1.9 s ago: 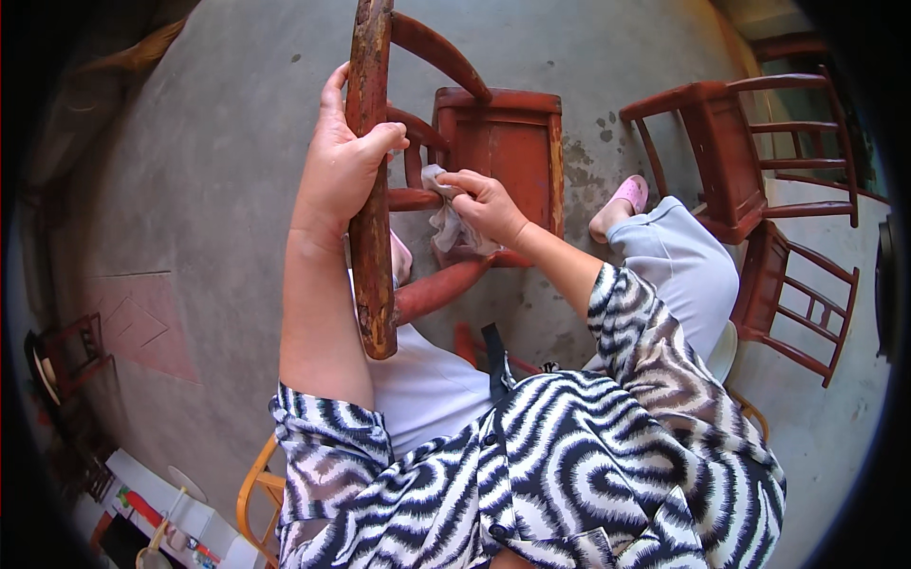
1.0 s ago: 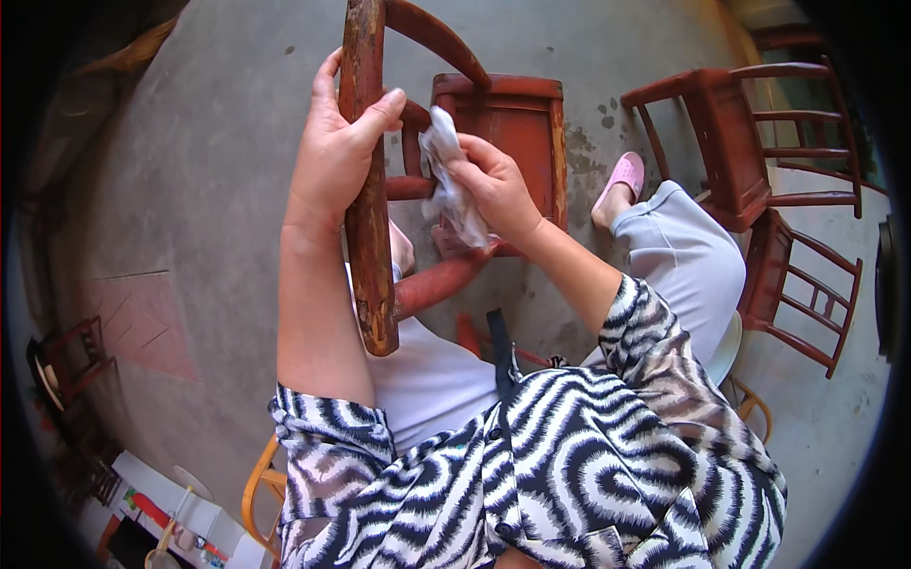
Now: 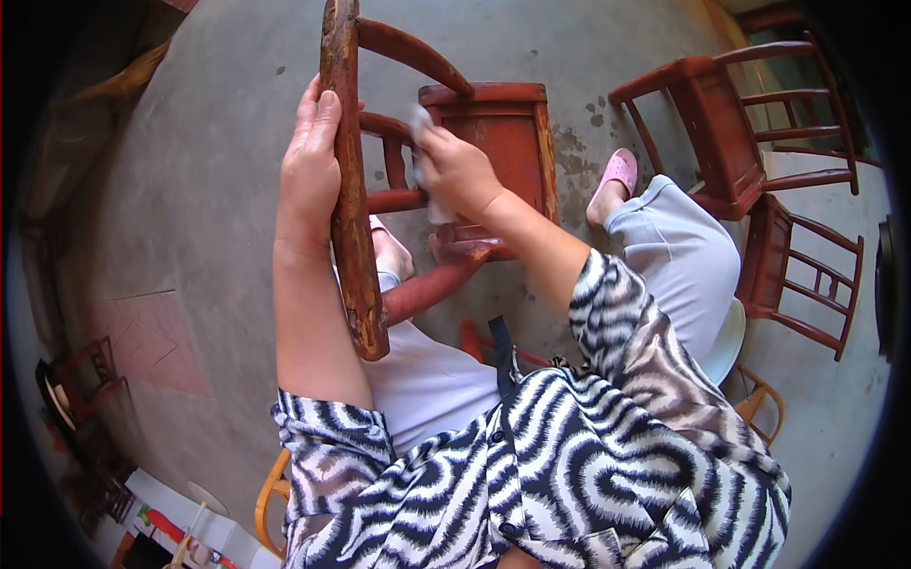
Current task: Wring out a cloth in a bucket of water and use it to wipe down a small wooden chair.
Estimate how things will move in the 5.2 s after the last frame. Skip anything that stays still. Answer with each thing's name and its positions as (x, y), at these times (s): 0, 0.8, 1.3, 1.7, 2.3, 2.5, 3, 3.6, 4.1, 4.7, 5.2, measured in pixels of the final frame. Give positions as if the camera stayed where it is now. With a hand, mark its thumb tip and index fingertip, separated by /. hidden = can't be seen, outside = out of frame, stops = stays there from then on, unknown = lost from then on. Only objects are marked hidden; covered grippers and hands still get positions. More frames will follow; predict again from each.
small red wooden chair with worn top rail: (458, 125) (437, 167) (426, 168) (428, 170) (442, 170) (434, 170) (435, 169) (438, 169) (442, 166) (443, 169) (455, 166)
white cloth: (424, 159) (452, 225) (454, 214) (484, 238) (494, 234) (535, 219) (503, 225) (486, 230) (483, 225) (479, 238) (515, 252)
left hand: (324, 90)/(337, 76) (359, 98)/(335, 80) (361, 94)/(344, 73) (363, 96)/(343, 74) (386, 105)/(362, 78) (384, 107)/(362, 82) (377, 106)/(358, 83) (382, 104)/(360, 79) (385, 96)/(363, 72) (376, 102)/(356, 79) (379, 105)/(354, 79)
right hand: (425, 151)/(415, 133) (483, 247)/(455, 233) (468, 217)/(446, 215) (488, 234)/(467, 247) (518, 242)/(490, 250) (551, 224)/(531, 225) (530, 230)/(503, 237) (500, 235)/(483, 234) (486, 236)/(486, 229) (480, 241)/(473, 235) (476, 239)/(478, 234)

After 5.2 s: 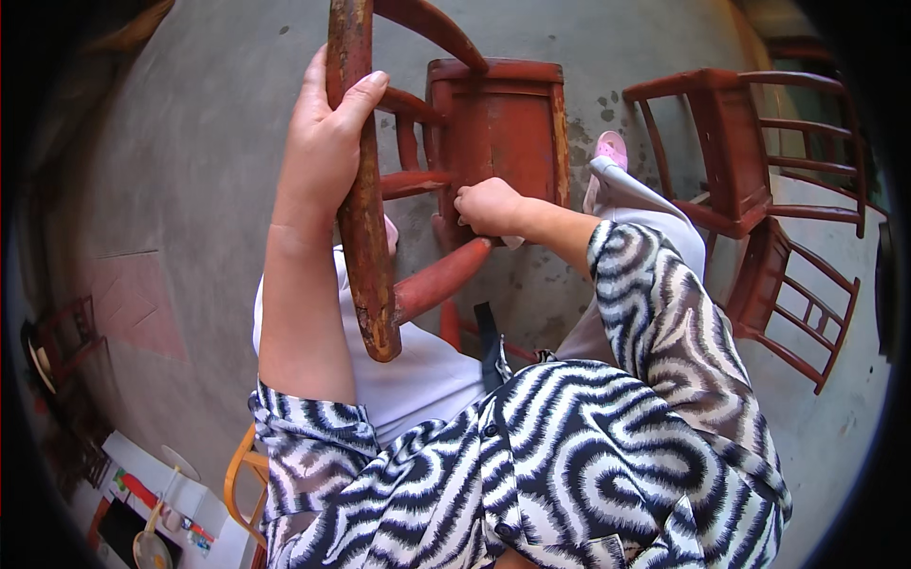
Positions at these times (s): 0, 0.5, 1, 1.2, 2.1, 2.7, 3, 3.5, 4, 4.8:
small red wooden chair with worn top rail: (455, 145) (454, 140) (447, 140) (437, 144) (432, 147) (423, 149) stops
left hand: (380, 71)/(357, 43) (371, 72)/(354, 46) (367, 66)/(354, 43) (371, 68)/(357, 42) (372, 63)/(364, 42) (376, 63)/(352, 26) stops
right hand: (468, 221)/(471, 216) (459, 222)/(465, 214) (461, 211)/(468, 206) (465, 223)/(470, 212) (466, 217)/(470, 214) (465, 215)/(469, 212) (463, 208)/(469, 206) (462, 210)/(469, 207) (463, 201)/(466, 201) (466, 197)/(460, 198)

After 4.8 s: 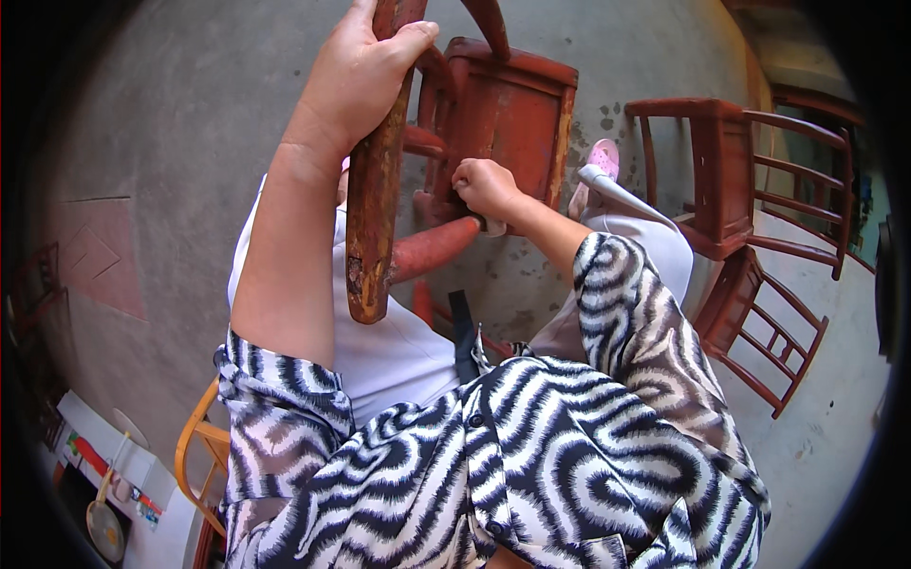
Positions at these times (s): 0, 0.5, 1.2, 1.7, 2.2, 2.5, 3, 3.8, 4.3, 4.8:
small red wooden chair with worn top rail: (455, 119) (454, 121) (469, 124) (466, 124) (464, 128) (471, 125) (482, 124) (564, 177) (580, 162) (535, 144)
white cloth: (492, 225) (498, 203) (483, 199) (495, 195) (546, 202) (547, 192) (540, 211) (535, 273) (545, 243) (542, 234)
left hand: (433, 24)/outside (428, 26)/outside (431, 23)/outside (420, 27)/outside (425, 23)/outside (440, 25)/outside (445, 63)/(455, 35) (543, 193)/(558, 103) (557, 162)/(565, 79) (544, 89)/(539, 51)
right hand: (463, 182)/(456, 181) (473, 176)/(473, 174) (464, 163)/(462, 162) (491, 160)/(481, 154) (541, 171)/(533, 169) (547, 188)/(547, 182) (538, 203)/(542, 205) (543, 230)/(543, 233) (555, 211)/(558, 211) (548, 201)/(552, 199)

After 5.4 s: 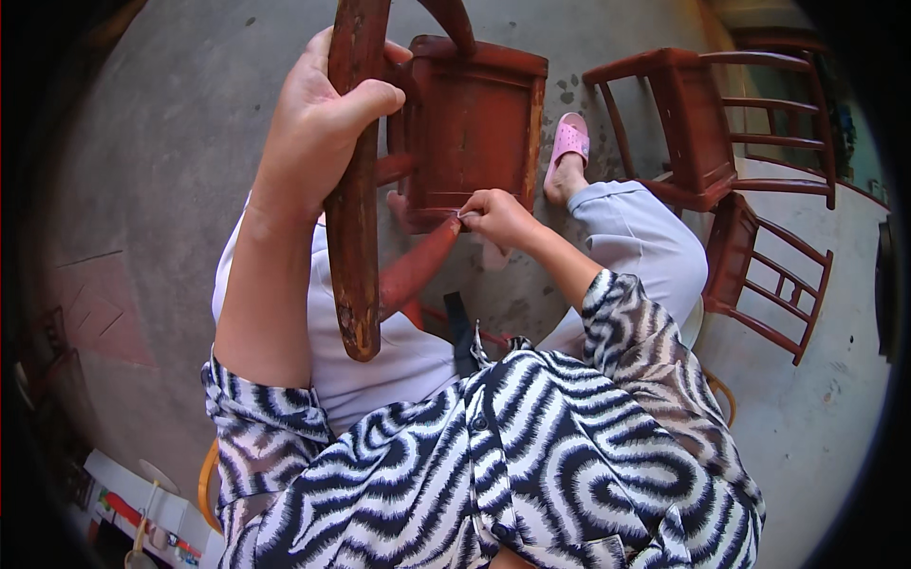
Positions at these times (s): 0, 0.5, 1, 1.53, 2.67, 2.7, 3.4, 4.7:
small red wooden chair with worn top rail: (426, 131) (424, 153) (438, 142) (441, 140) (427, 129) (422, 129) (417, 136) (470, 96)
white cloth: (491, 250) (492, 246) (470, 229) (482, 225) (494, 222) (501, 224) (520, 196) (531, 115)
left hand: (394, 84)/(398, 48) (411, 104)/(419, 51) (420, 123)/(434, 45) (440, 98)/(454, 25) (422, 79)/(430, 31) (414, 75)/(423, 32) (405, 40)/(400, 23) (429, 72)/outside
right hand: (464, 219)/(461, 217) (457, 221)/(447, 219) (454, 225)/(444, 229) (461, 213)/(447, 217) (486, 181)/(468, 178) (493, 177)/(473, 175) (540, 181)/(530, 168) (513, 101)/(534, 77)

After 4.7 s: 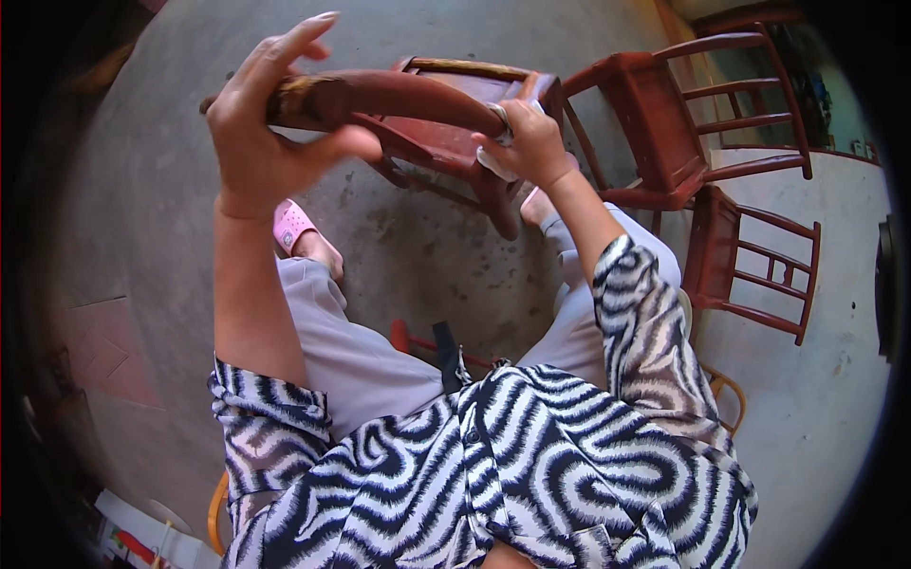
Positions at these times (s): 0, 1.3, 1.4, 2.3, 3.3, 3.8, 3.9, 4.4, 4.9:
small red wooden chair with worn top rail: (434, 139) (446, 96) (443, 96) (427, 78) (437, 50) (429, 49) (425, 52) (413, 53) (413, 57)
white cloth: (497, 148) (518, 77) (520, 55) (490, 177) (459, 99) (467, 71) (463, 98) (444, 24) (495, 142)
left hand: (389, 128)/(344, 24) (377, 55)/(327, 76) (373, 50)/(325, 76) (376, 24)/(326, 51) (334, 53)/(310, 57) (328, 52)/(307, 58) (314, 58)/(295, 66) (332, 52)/(313, 60) (326, 53)/(309, 63)
right hand: (479, 137)/(496, 112) (503, 66)/(510, 39) (517, 58)/(528, 30) (481, 159)/(505, 136) (465, 94)/(469, 77) (467, 73)/(467, 62) (462, 103)/(461, 92) (448, 48)/(435, 37) (497, 137)/(495, 128)

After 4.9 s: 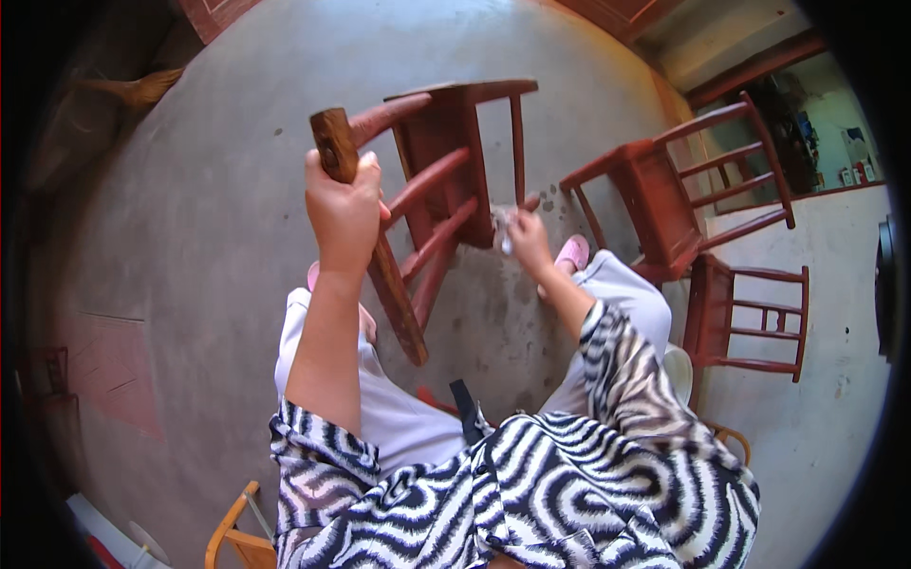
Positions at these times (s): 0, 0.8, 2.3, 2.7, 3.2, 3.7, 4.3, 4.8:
small red wooden chair with worn top rail: (441, 164) (420, 176) (423, 167) (430, 166) (418, 165) (406, 172) (419, 161) (428, 173)
white cloth: (504, 228) (499, 231) (480, 227) (502, 242) (508, 226) (463, 223) (488, 215) (493, 270)
left hand: (370, 154)/(355, 161) (340, 170)/(326, 177) (322, 160)/(309, 167) (338, 155)/(324, 162) (310, 157)/(301, 166) (320, 155)/(305, 165) (332, 153)/(318, 159) (357, 170)/(350, 177)
right hand: (505, 223)/(504, 214) (499, 226)/(503, 222) (486, 222)/(496, 213) (513, 234)/(514, 229) (511, 216)/(516, 208) (469, 236)/(466, 223) (497, 228)/(493, 213) (504, 264)/(495, 257)

